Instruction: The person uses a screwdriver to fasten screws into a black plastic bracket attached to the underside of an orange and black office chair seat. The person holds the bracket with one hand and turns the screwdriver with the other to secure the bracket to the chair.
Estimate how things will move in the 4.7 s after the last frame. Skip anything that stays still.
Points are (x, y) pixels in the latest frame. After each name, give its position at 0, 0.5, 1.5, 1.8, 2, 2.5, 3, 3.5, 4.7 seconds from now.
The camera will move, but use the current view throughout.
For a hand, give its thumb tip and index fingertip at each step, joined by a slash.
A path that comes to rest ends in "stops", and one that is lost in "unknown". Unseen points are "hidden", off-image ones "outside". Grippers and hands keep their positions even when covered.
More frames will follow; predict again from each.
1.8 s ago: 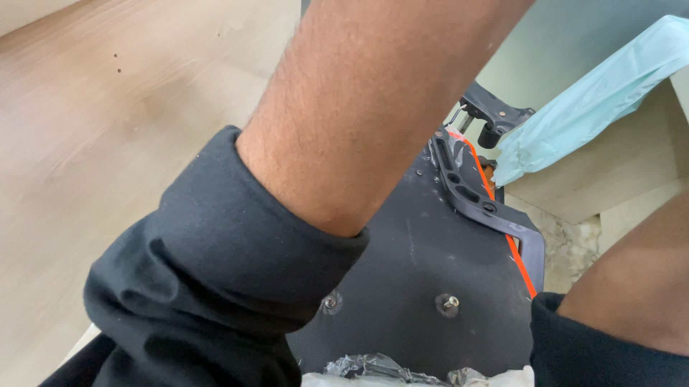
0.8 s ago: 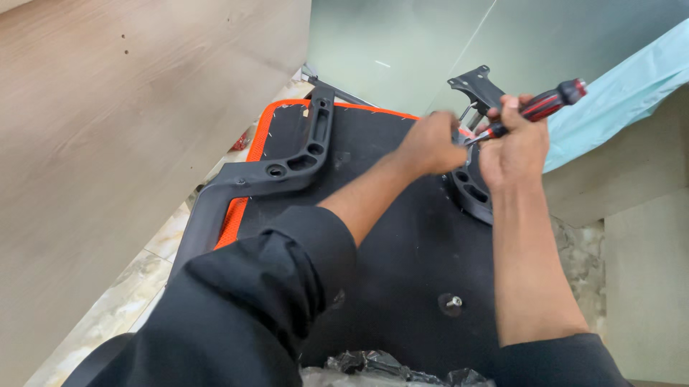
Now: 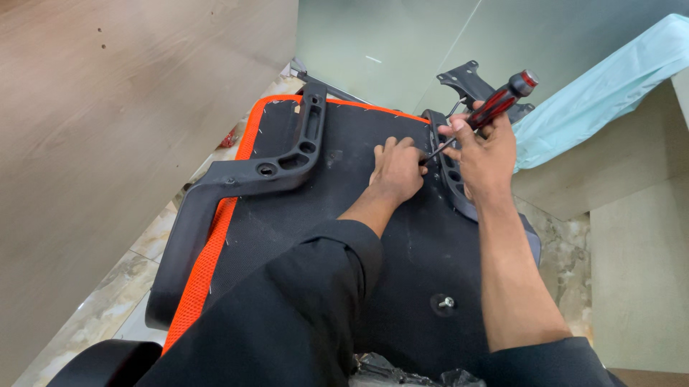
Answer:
red and black screwdriver: (486, 113) (471, 106) (463, 108) (477, 114) (473, 110) (474, 114) stops
right hand: (458, 122)/(474, 107) (434, 120)/(461, 110) (432, 128)/(454, 111) (445, 131)/(459, 108) (438, 127)/(458, 106) (438, 128)/(456, 110) (444, 131)/(461, 105) (439, 129)/(454, 105) (438, 137)/(449, 116)

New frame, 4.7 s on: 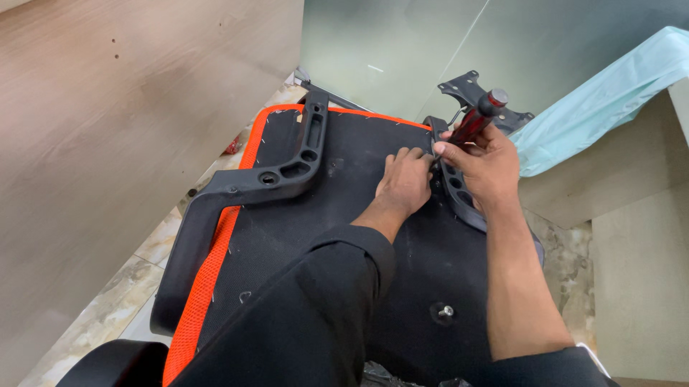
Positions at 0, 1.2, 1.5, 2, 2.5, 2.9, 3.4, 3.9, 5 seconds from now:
right hand: (442, 146)/(453, 125) (447, 136)/(457, 117) (450, 138)/(456, 119) (451, 134)/(463, 105) (447, 121)/(457, 113) (441, 115)/(451, 113) (450, 132)/(471, 110) (449, 136)/(459, 115) (450, 138)/(463, 125)

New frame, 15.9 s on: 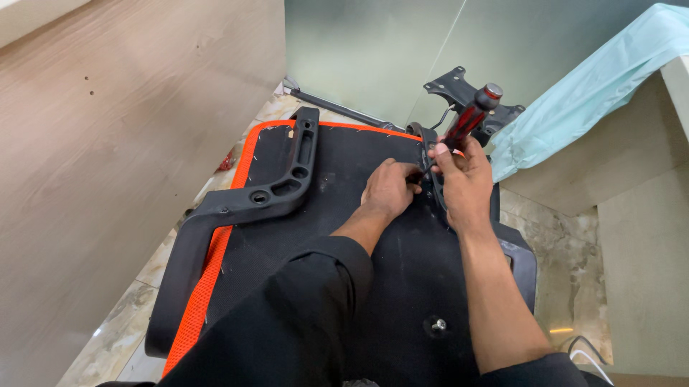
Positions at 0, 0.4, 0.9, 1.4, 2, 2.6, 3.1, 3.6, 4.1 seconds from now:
red and black screwdriver: (467, 123) (477, 133) (468, 121) (469, 118) (481, 131) (470, 119) (476, 121) stops
right hand: (437, 147)/(445, 135) (433, 151)/(449, 138) (448, 141)/(458, 122) (444, 142)/(465, 123) (439, 141)/(460, 126) (446, 142)/(458, 124) (452, 139)/(462, 125) (455, 142)/(466, 123) (449, 145)/(461, 125)

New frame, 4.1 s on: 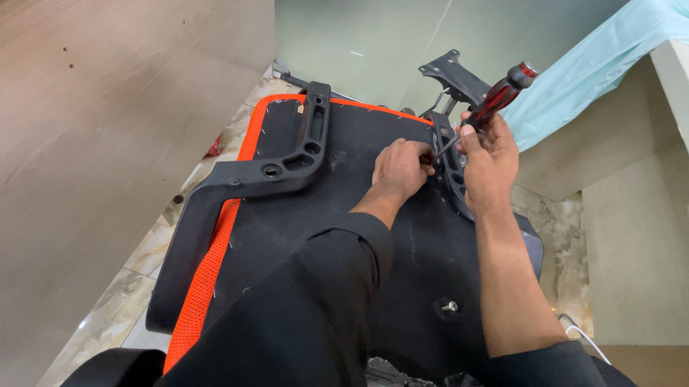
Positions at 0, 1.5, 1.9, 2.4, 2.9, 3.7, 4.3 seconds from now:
red and black screwdriver: (491, 105) (479, 99) (483, 102) (485, 102) (494, 107) (496, 104) (501, 114)

